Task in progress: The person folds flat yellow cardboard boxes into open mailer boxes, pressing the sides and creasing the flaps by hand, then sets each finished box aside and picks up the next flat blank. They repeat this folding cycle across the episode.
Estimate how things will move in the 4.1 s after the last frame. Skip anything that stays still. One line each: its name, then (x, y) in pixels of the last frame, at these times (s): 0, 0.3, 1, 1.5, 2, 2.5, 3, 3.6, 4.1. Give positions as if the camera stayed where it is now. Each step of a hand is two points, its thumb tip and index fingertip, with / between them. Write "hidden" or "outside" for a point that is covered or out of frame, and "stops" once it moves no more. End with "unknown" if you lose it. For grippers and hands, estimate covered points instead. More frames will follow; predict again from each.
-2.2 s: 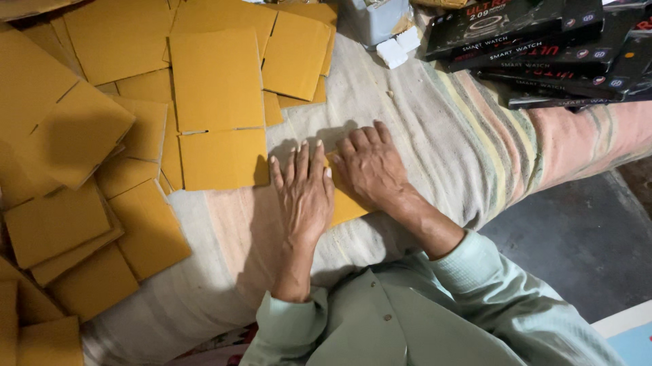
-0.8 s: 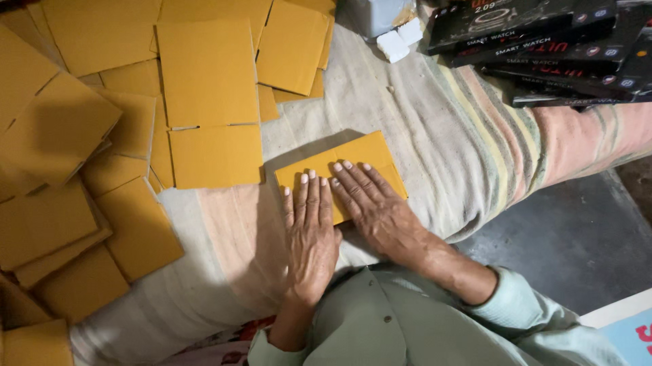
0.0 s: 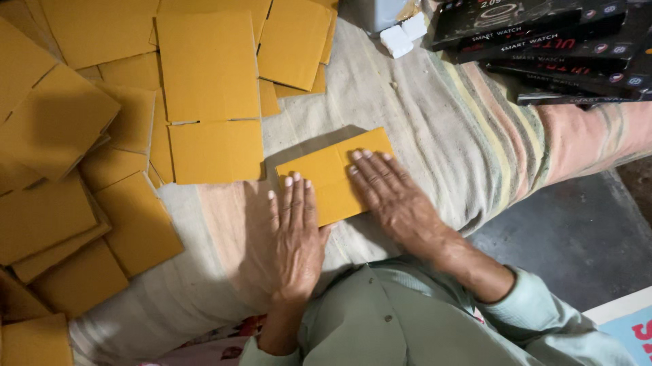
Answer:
left hand: (335, 223)/(306, 179) (330, 213)/(317, 175) (331, 191)/(311, 158) (320, 184)/(295, 154) (309, 170)/(278, 149) (303, 171)/(275, 146) (292, 171)/(263, 147) (307, 160)/(278, 131) (303, 166)/(288, 144)
right hand: (370, 203)/(353, 164) (361, 207)/(348, 167) (336, 202)/(336, 157) (335, 174)/(343, 129) (337, 155)/(348, 113) (339, 146)/(349, 105) (345, 142)/(359, 100) (323, 145)/(337, 98) (342, 142)/(344, 111)

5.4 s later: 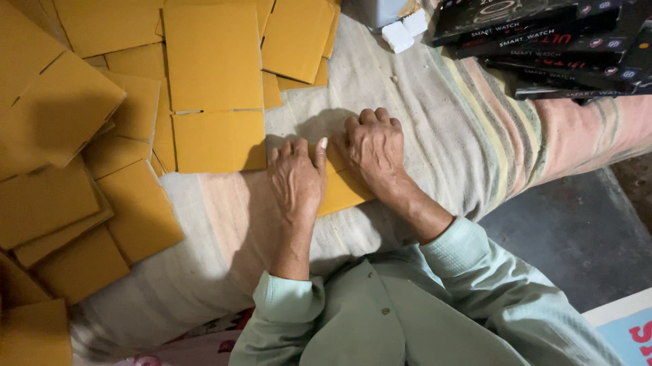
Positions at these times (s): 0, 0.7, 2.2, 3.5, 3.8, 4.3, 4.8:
left hand: (318, 139)/(305, 152) (314, 143)/(308, 145) (310, 157)/(297, 135) (345, 216)/(317, 163) (333, 194)/(305, 158) (324, 175)/(304, 147) (318, 170)/(304, 142)
right hand: (338, 133)/(351, 129) (334, 135)/(346, 124) (346, 139)/(354, 116) (358, 211)/(343, 142) (345, 184)/(352, 135) (352, 164)/(355, 130) (357, 154)/(356, 124)

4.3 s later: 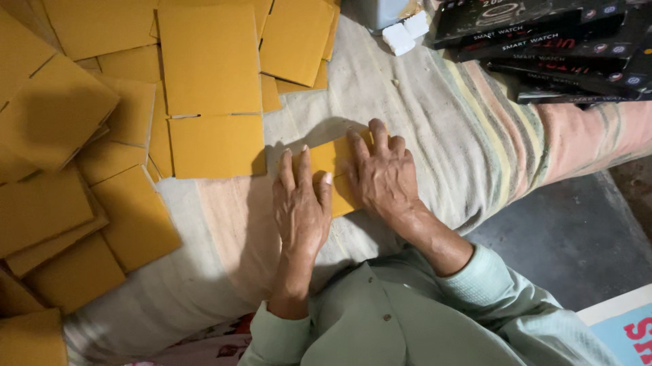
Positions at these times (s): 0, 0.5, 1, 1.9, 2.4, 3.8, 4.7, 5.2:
left hand: (324, 179)/(303, 151) (317, 173)/(303, 146) (319, 173)/(302, 149) (313, 173)/(300, 147) (322, 173)/(301, 150) (318, 177)/(286, 153) (265, 173)/(268, 151) (278, 127)/(285, 123)
right hand: (352, 167)/(355, 133) (357, 158)/(356, 128) (344, 162)/(358, 129) (358, 155)/(356, 129) (356, 156)/(358, 128) (367, 165)/(392, 125) (251, 313)/(227, 287) (345, 135)/(346, 120)

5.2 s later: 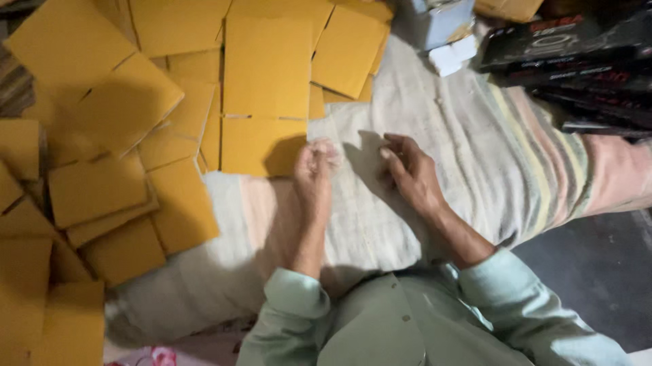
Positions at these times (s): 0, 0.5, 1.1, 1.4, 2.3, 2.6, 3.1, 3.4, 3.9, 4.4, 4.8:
yellow cardboard box blank with wrinkled corner: (323, 37) (314, 33) (287, 44) (309, 70) (402, 88) (399, 103) (360, 175) (352, 167) (358, 154) (369, 174) (373, 176)
left hand: (319, 134)/(326, 130) (359, 154)/(358, 147) (347, 143)/(338, 129) (285, 138)/(293, 127) (299, 150)/(321, 136) (276, 167)/(282, 141) (252, 176)/(247, 147) (233, 177)/(255, 137) (262, 149)/(289, 115) (317, 160)/(311, 140) (279, 206)/(305, 141)
right hand: (382, 147)/(383, 133) (350, 68)/(345, 78) (289, 71)/(292, 100) (331, 116)/(324, 130) (474, 103)/(454, 107) (469, 130)/(462, 119) (444, 155)/(419, 134) (462, 154)/(448, 126) (436, 130)/(422, 96) (419, 131)/(403, 123) (453, 161)/(410, 125)

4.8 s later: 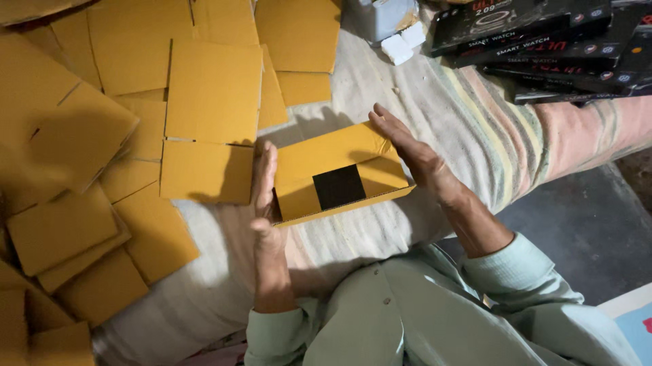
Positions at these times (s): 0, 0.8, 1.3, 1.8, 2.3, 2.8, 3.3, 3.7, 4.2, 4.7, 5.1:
yellow cardboard box blank with wrinkled corner: (341, 175) (346, 166) (346, 163) (346, 165) (343, 165) (330, 170) (332, 164) (334, 164) stops
left hand: (254, 218)/(273, 148) (260, 206)/(280, 151) (295, 180)/(283, 151) (282, 177)/(281, 152) (274, 179)/(274, 153) (290, 173)/(279, 146) (297, 159)/(275, 133) (297, 159)/(277, 134) (309, 146)/(307, 139) (305, 141)/(301, 142) (308, 145)/(306, 144)
right hand: (416, 149)/(372, 118) (439, 136)/(379, 123) (375, 138)/(383, 102) (310, 181)/(312, 132) (286, 195)/(284, 147) (332, 153)/(345, 105) (340, 151)/(349, 107) (352, 137)/(358, 99) (317, 136)/(322, 129) (313, 140)/(325, 132) (317, 142)/(326, 134)

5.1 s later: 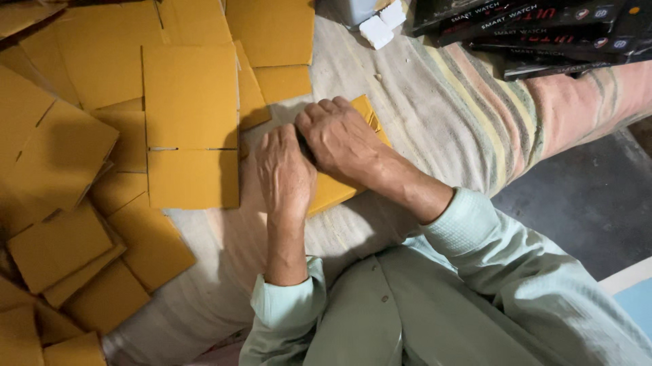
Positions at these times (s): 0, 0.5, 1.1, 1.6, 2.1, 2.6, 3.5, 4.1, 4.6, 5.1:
left hand: (295, 141)/(293, 140) (300, 139)/(295, 142) (300, 133)/(293, 137) (337, 211)/(302, 150) (319, 210)/(274, 161) (317, 213)/(264, 164) (318, 183)/(295, 152) (302, 145)/(286, 121) (291, 145)/(280, 131) (289, 144)/(279, 130)
right hand: (303, 137)/(312, 128) (304, 135)/(318, 125) (308, 137)/(324, 120) (343, 200)/(317, 138) (368, 168)/(352, 115) (376, 162)/(359, 113) (330, 184)/(323, 135) (329, 127)/(331, 90) (322, 127)/(322, 95) (320, 124)/(325, 93)

